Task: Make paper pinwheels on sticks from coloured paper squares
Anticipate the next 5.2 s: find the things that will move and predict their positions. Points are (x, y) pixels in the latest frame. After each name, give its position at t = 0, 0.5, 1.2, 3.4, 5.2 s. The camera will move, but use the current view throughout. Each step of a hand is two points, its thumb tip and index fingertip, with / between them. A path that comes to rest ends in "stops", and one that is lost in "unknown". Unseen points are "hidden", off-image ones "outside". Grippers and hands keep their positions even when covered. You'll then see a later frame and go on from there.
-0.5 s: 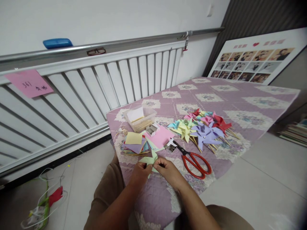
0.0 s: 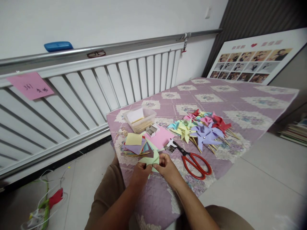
light green paper pinwheel: (152, 161) (154, 163) (154, 164) (154, 163) (135, 168)
left hand: (152, 165)/(152, 170) (153, 165)/(152, 172) (153, 166)/(153, 170) (153, 168)/(153, 171) (134, 168)/(135, 167)
right hand: (154, 164)/(157, 159) (153, 165)/(153, 166) (153, 165)/(153, 166) (153, 164)/(152, 166) (152, 163)/(150, 165)

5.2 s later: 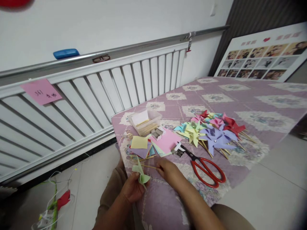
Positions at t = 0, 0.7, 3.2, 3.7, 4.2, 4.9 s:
light green paper pinwheel: (141, 173) (142, 169) (148, 175) stops
thin wooden stick: (149, 167) (165, 171) (155, 177) stops
left hand: (140, 173)/(141, 172) (143, 169)/(146, 164) (151, 175)/(150, 175) (151, 173)/(151, 175) unknown
right hand: (159, 168)/(157, 170) (177, 177)/(179, 182) (157, 182)/(161, 185) stops

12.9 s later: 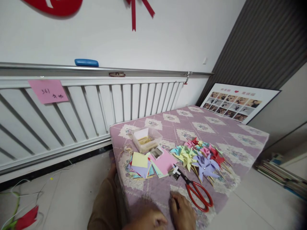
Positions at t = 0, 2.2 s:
yellow paper square: (140, 160) (153, 200)
left hand: (162, 223)/(169, 221) (144, 196)/(144, 195)
right hand: (173, 199)/(171, 194) (174, 203)/(163, 198)

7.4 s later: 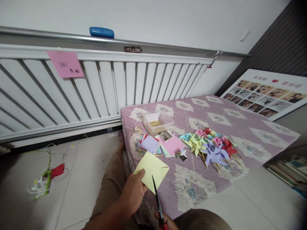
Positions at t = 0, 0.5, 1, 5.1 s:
yellow paper square: (152, 171) (144, 165) (146, 184) (149, 168)
left hand: (147, 169)/(151, 166) (140, 162)/(142, 160) (144, 173)/(148, 176) (146, 168)/(149, 164)

